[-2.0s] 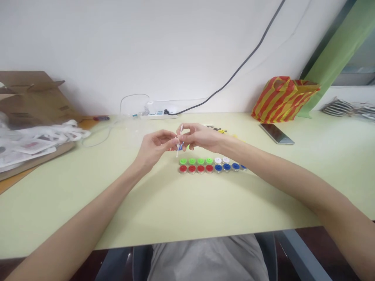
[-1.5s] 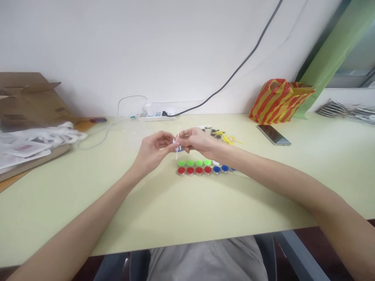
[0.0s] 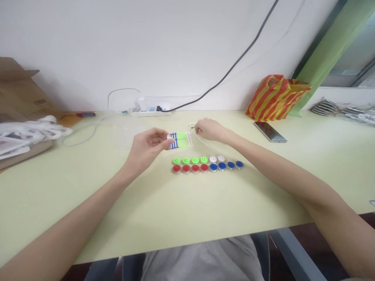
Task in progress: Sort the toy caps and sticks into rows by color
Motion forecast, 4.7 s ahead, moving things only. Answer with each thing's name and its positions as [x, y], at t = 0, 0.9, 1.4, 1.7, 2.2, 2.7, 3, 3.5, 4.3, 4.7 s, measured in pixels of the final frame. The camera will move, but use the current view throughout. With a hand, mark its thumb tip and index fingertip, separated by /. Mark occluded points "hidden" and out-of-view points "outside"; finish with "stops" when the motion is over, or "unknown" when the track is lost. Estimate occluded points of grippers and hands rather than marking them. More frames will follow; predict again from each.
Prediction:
white toy stick: [200, 139] [196, 139] stops
right hand: [201, 133]/[198, 135] [198, 136]/[196, 137] [198, 136]/[195, 137] [198, 136]/[195, 137] [196, 136]/[194, 137] [195, 136]/[193, 137] [195, 136]/[193, 137] [200, 132]/[197, 134] [200, 133]/[190, 133] [199, 134]/[190, 134]

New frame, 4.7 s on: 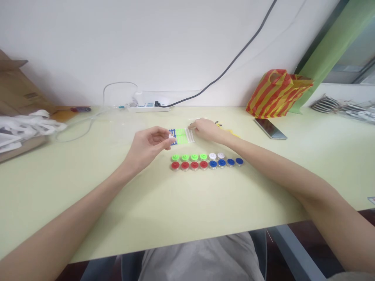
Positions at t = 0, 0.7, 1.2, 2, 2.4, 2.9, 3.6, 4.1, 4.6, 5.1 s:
white toy cap: [171, 136] [171, 136] [171, 136] [171, 136] [171, 137] [171, 137] [166, 130] [168, 133] [231, 143] [228, 153]
left hand: [177, 140]/[172, 138] [177, 140]/[172, 138] [177, 140]/[172, 138] [176, 140]/[172, 138] [177, 140]/[172, 138] [177, 141]/[172, 139] [168, 130]/[168, 131] [171, 133]/[175, 132] [163, 124]/[170, 128] [158, 120]/[165, 126]
right hand: [198, 130]/[189, 130] [198, 129]/[191, 130] [199, 125]/[193, 125] [199, 137]/[195, 136] [198, 138]/[196, 137] [198, 138]/[195, 137] [171, 131]/[166, 131] [171, 134]/[172, 136] [233, 146]/[235, 149] [230, 153]/[229, 155]

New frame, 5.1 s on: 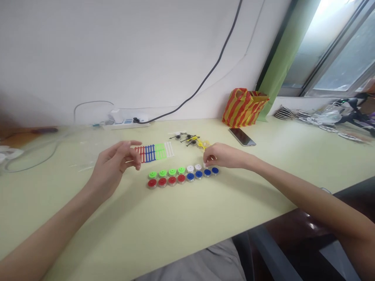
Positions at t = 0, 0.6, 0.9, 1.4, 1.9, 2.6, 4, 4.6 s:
white toy cap: [177, 133] [177, 133] [177, 133] [177, 133] [177, 133] [149, 134] [141, 152] [144, 155]
white toy stick: [175, 133] [175, 133] [175, 133] [175, 133] [175, 133] [149, 135] [137, 145] [173, 142]
left hand: [132, 142]/[141, 145] [134, 142]/[142, 145] [133, 142]/[142, 145] [133, 143]/[142, 147] [137, 147]/[147, 150] [146, 151]/[147, 140] [151, 159]/[147, 154] [150, 160]/[145, 154]
right hand: [208, 165]/[207, 167] [210, 160]/[209, 161] [207, 157]/[206, 159] [207, 141]/[203, 138] [178, 134]/[176, 134] [149, 134]/[152, 133] [142, 155]/[146, 152] [173, 142]/[176, 143]

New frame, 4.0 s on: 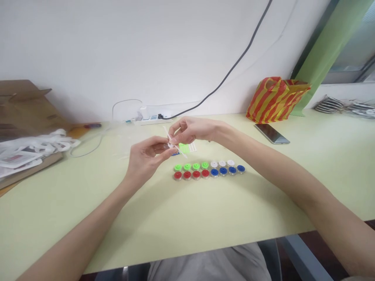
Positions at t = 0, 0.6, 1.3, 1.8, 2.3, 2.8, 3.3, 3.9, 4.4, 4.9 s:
white toy stick: [168, 137] [197, 135] [204, 145] [204, 146] [201, 143] [199, 139] [199, 139] [199, 143] stops
right hand: [172, 146]/[174, 144] [196, 136]/[199, 137] [205, 143]/[204, 143] [208, 145]/[205, 145] [207, 142]/[205, 143] [205, 140]/[204, 142] [205, 142]/[205, 141] [203, 141]/[201, 142] stops

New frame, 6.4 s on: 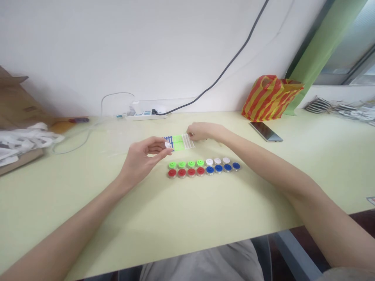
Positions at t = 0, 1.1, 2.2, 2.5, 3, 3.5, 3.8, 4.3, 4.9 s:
white toy cap: [168, 144] [168, 144] [168, 145] [169, 145] [169, 145] [169, 145] [169, 145] [161, 140] [196, 134]
left hand: [175, 150]/[168, 145] [175, 150]/[169, 145] [174, 151]/[170, 145] [175, 151]/[170, 145] [175, 151]/[170, 145] [175, 151]/[170, 145] [175, 151]/[170, 146] [164, 140]/[161, 139] [149, 130]/[160, 134]
right hand: [194, 139]/[193, 140] [194, 139]/[193, 140] [194, 139]/[193, 140] [194, 137]/[194, 139] [195, 138]/[193, 139] [194, 138]/[192, 139] [194, 138]/[191, 139] [160, 138]/[158, 142] [198, 134]/[198, 138]

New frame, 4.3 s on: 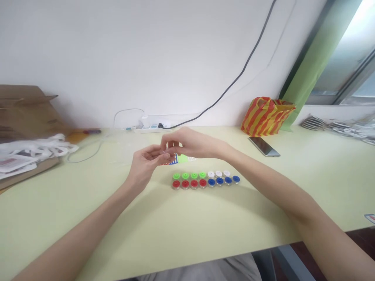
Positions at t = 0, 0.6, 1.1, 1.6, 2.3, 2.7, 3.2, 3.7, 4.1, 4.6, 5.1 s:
white toy cap: [169, 152] [200, 148] [230, 164] [233, 170] stops
yellow cap with stick: hidden hidden [222, 150] [222, 150] [222, 150] [222, 150] [222, 149] [227, 147] [234, 144] [213, 147] [165, 144]
left hand: [173, 153]/[169, 152] [160, 144]/[168, 147] [156, 143]/[159, 144] [159, 143]/[164, 144] [159, 145]/[164, 145] [159, 145]/[166, 145] [160, 145]/[166, 145] [161, 146]/[166, 145] [162, 146]/[167, 146] [182, 163]/[182, 164] [167, 149]/[168, 151]
right hand: [170, 151]/[168, 155] [202, 148]/[202, 152] [234, 166]/[235, 168] [238, 171]/[242, 171] [235, 167]/[242, 172] [230, 153]/[228, 153] [224, 151]/[222, 151] [231, 147]/[231, 149] [235, 141]/[236, 143] [215, 149]/[217, 151] [167, 146]/[173, 146]

